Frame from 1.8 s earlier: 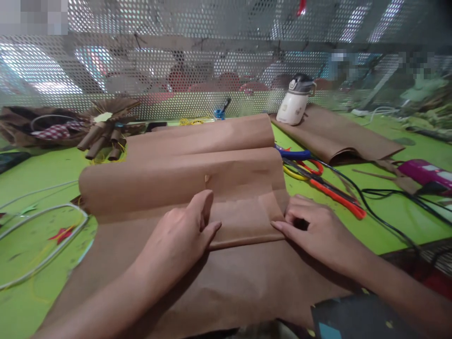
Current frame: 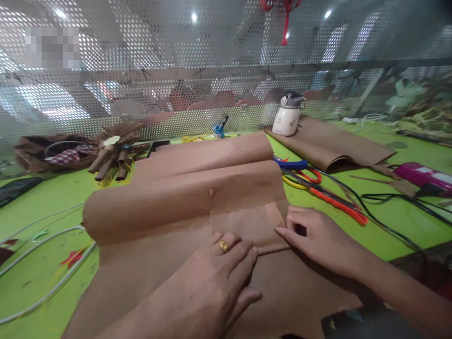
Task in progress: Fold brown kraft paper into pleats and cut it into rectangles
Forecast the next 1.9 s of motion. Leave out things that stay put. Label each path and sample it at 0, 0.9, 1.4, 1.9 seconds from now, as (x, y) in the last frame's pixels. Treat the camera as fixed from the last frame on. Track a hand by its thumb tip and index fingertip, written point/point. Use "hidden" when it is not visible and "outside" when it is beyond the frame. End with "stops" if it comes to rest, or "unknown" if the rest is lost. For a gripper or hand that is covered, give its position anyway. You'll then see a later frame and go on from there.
small folded kraft paper piece: (247, 226) (251, 228) (253, 226) (270, 240)
left hand: (262, 297)/(261, 259) (261, 294)/(256, 261) (258, 295)/(254, 267) unknown

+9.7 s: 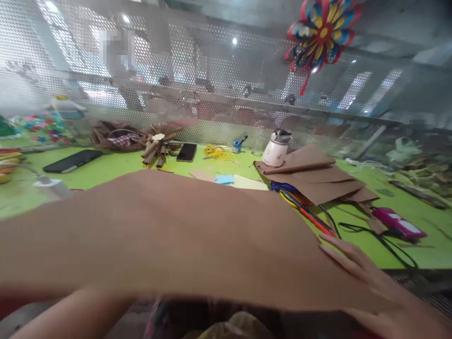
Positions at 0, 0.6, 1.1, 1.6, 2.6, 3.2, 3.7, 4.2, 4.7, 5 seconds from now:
large kraft paper sheet: (184, 240) (215, 170) (212, 196) (216, 191) stops
right hand: (339, 291)/(323, 247) (262, 130)/(263, 134) (257, 146)/(259, 143) (258, 236)/(247, 227) (265, 249)/(249, 233) (265, 250)/(251, 235) (264, 251)/(248, 237) stops

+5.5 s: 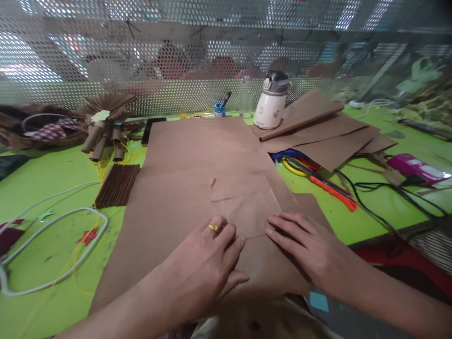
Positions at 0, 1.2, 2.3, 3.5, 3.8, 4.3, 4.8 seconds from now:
small folded kraft paper piece: (247, 206) (251, 212) (252, 210) (261, 216) stops
orange utility knife: (334, 191) (334, 191) (321, 181) (308, 215) (306, 218) (304, 219) (298, 225)
left hand: (249, 279)/(244, 247) (218, 282)/(229, 252) (242, 203)/(233, 205) (250, 207)/(261, 197) (246, 209)/(262, 206) stops
right hand: (290, 251)/(267, 232) (305, 242)/(284, 231) (347, 197)/(333, 194) (328, 225)/(310, 212) (332, 229)/(313, 213) (325, 230)/(306, 215) (323, 238)/(302, 221)

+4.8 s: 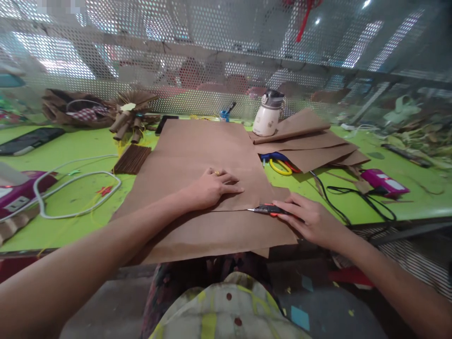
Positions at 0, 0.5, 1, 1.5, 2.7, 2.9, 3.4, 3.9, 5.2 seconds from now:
small folded kraft paper piece: (242, 198) (242, 197) (240, 196) (239, 198) (233, 196) (234, 196) (236, 195) (233, 196) (195, 151)
kraft paper rectangle: hidden hidden hidden hidden hidden hidden hidden (238, 216) (233, 177)
orange utility knife: (270, 210) (265, 212) (260, 214) (253, 215) (241, 217) (240, 218) (284, 178) (263, 169) (271, 174)
left hand: (229, 190)/(243, 192) (229, 192)/(243, 193) (229, 193)/(243, 193) (229, 192)/(243, 192) (231, 192)/(241, 192) (230, 191)/(241, 192) (231, 185)/(238, 178) (232, 199)/(224, 188) (190, 153)/(181, 154)
right hand: (285, 217)/(272, 204) (278, 218)/(266, 206) (275, 219)/(262, 208) (267, 220)/(256, 212) (253, 221)/(242, 214) (249, 222)/(239, 213) (287, 187)/(282, 177) (270, 175)/(269, 168) (244, 184)/(242, 191)

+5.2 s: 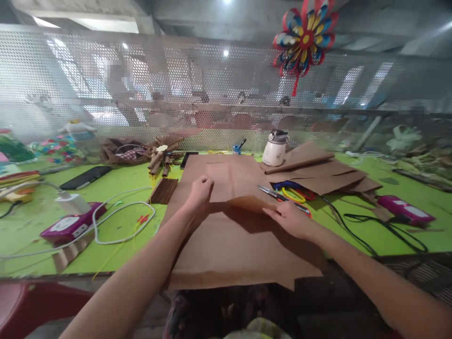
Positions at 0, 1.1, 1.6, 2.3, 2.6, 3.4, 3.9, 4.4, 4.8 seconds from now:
small folded kraft paper piece: (220, 182) hidden (260, 228) (253, 197) (253, 195) (260, 218) (249, 199) (241, 192) (240, 192)
kraft paper rectangle: (253, 204) (333, 179) (308, 231) (344, 234) (287, 265) (322, 279) (330, 289) (296, 260) (310, 245)
large kraft paper sheet: (225, 212) (225, 212) (225, 212) (227, 199) (226, 198) (222, 200) (222, 199) (216, 197) (214, 198)
right hand: (265, 210)/(263, 217) (327, 203)/(323, 205) (335, 259)/(328, 264) (350, 271)/(333, 257) (328, 275)/(298, 261) (366, 282)/(328, 267) (377, 287)/(340, 273) (332, 258)/(303, 247) (344, 237)/(318, 235)

